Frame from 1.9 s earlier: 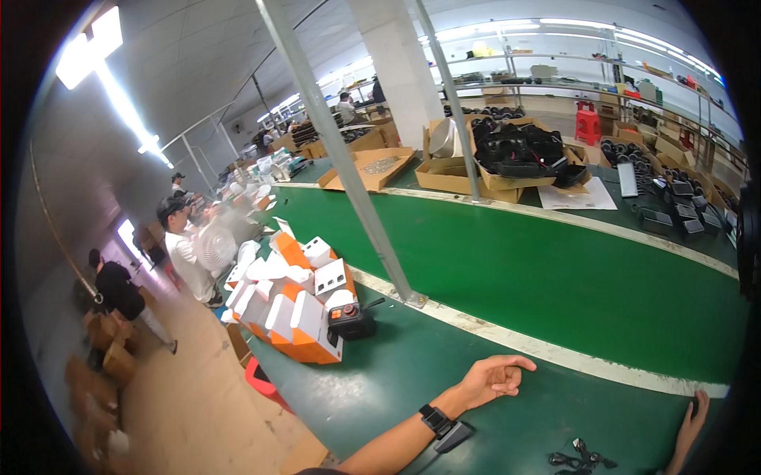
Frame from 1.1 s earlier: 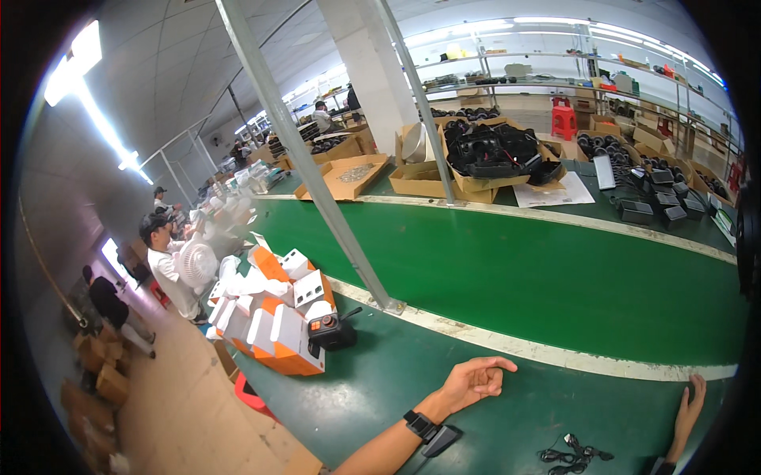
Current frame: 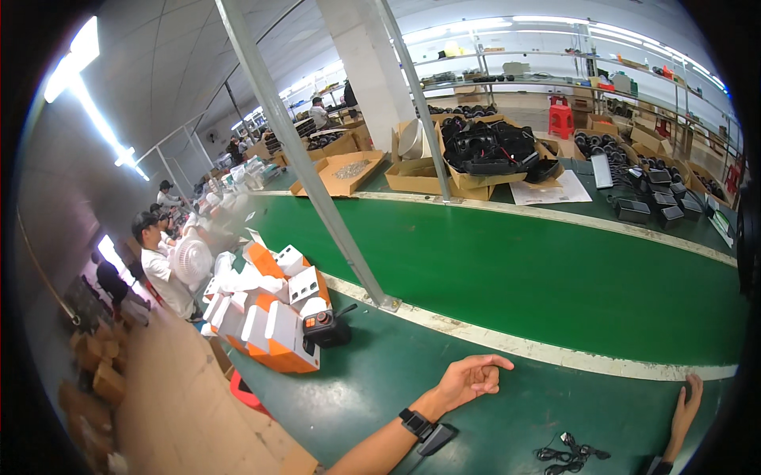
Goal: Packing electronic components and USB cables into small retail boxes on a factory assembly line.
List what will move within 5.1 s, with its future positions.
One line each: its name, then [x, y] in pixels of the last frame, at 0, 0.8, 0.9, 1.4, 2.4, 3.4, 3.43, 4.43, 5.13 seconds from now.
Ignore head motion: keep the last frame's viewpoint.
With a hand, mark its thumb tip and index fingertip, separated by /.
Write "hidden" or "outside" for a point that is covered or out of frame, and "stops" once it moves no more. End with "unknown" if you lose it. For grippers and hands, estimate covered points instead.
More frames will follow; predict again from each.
left hand: [491, 357]/[513, 366] [474, 347]/[494, 356] [475, 347]/[494, 355] [469, 346]/[484, 351] [471, 347]/[483, 354] [471, 355]/[486, 359] [477, 355]/[492, 360] [496, 355]/[514, 363] [482, 348]/[496, 358]

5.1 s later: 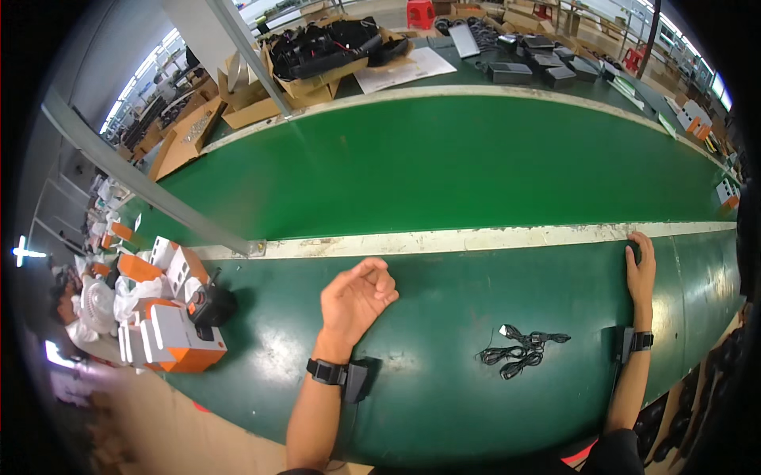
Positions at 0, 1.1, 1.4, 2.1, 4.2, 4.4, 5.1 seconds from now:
left hand: [361, 263]/[384, 267] [339, 265]/[346, 268] [337, 263]/[346, 269] [316, 260]/[332, 294] [388, 273]/[497, 312] [383, 280]/[493, 314] [384, 296]/[492, 333]
right hand: [634, 250]/[635, 239] [636, 251]/[637, 238] [635, 249]/[636, 238] [660, 235]/[660, 216] [578, 319]/[620, 335] [581, 324]/[623, 338] [582, 335]/[620, 351]

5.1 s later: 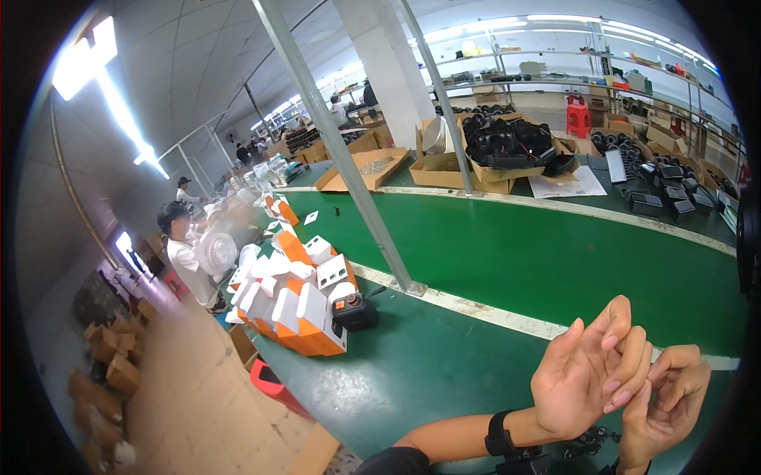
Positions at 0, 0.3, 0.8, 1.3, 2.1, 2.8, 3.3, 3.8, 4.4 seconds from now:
left hand: [573, 310]/[608, 346] [572, 312]/[608, 349] [576, 317]/[613, 353] [577, 325]/[618, 352] [585, 332]/[622, 352] [585, 331]/[627, 349] [589, 367]/[641, 358] [585, 377]/[642, 362] [591, 382]/[645, 370]
right hand: [645, 381]/[665, 395] [649, 380]/[666, 396] [655, 381]/[669, 401] [660, 377]/[668, 400] [661, 383]/[663, 404] [669, 380]/[678, 387] unknown

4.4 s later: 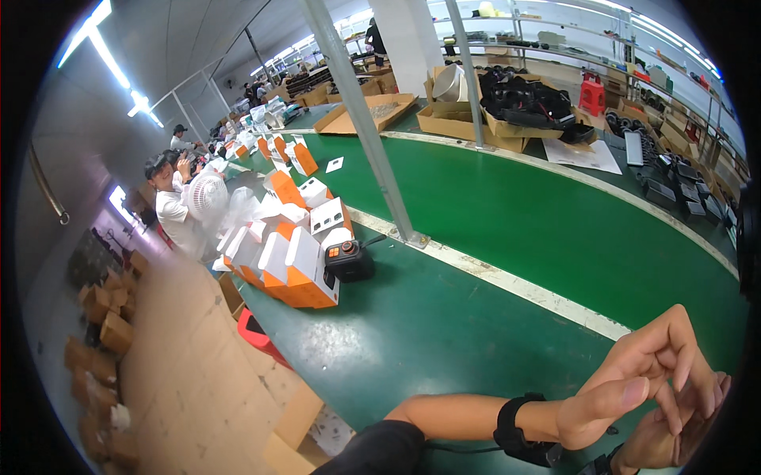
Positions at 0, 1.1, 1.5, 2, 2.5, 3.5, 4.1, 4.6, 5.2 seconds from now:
left hand: [644, 384]/[677, 374] [649, 357]/[677, 358] [649, 357]/[677, 359] [651, 366]/[680, 361] [649, 378]/[680, 370] stops

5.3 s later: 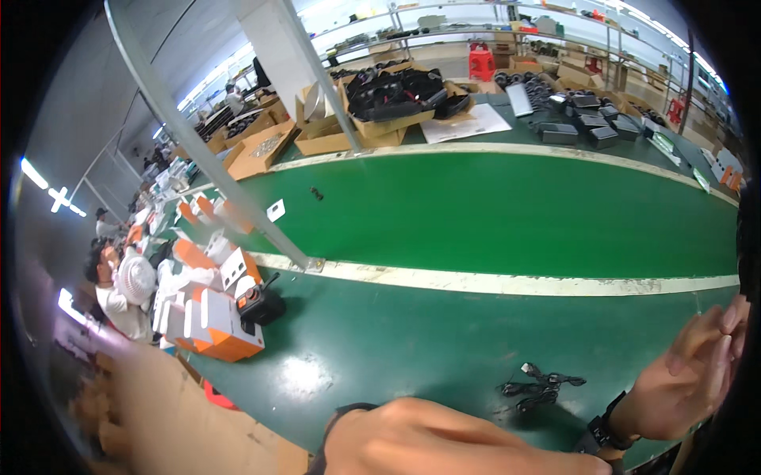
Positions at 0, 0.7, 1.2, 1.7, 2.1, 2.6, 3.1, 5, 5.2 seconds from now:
small white card with black mark: [276, 210] [276, 210] [276, 210] [276, 210] [276, 210] [276, 210] [276, 210] [276, 210] [341, 209]
left hand: outside [464, 284]/[472, 271] [454, 297]/[461, 276] [447, 298]/[456, 290] [446, 288]/[454, 283] [451, 292]/[460, 277] [450, 297]/[459, 284] [372, 227]/[352, 214] [345, 216]/[308, 214]
right hand: [718, 341]/[718, 324] [645, 451]/[693, 372] [672, 316]/[663, 275] [603, 268]/[595, 259] [586, 435]/[583, 424] outside outside/[636, 454] unknown

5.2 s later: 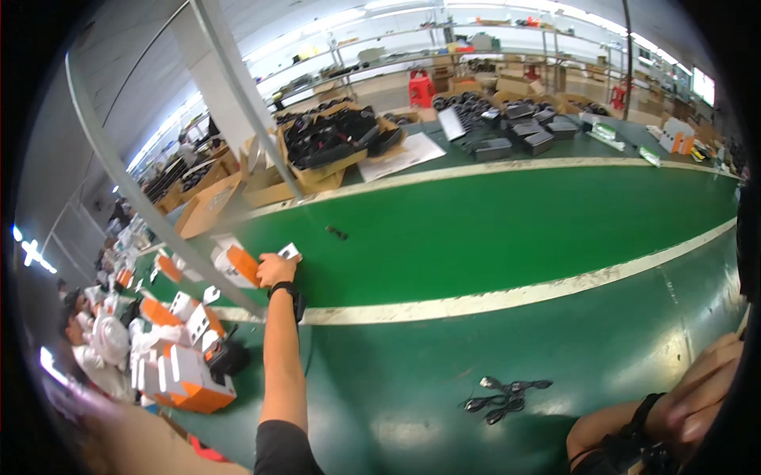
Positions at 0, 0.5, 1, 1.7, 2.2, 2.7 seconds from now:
small white card with black mark: [289, 253] [306, 240] outside hidden hidden hidden
orange and white retail box: [237, 264] [237, 264] [237, 264] [237, 264] [278, 255] [294, 251]
bundled black USB cable: [496, 385] [496, 385] [496, 385] [496, 385] [501, 377] [562, 302]
left hand: [298, 258]/[263, 260] [312, 255]/[304, 248] outside [232, 466]/[222, 462] [296, 278]/[244, 262] [305, 259]/[264, 239]

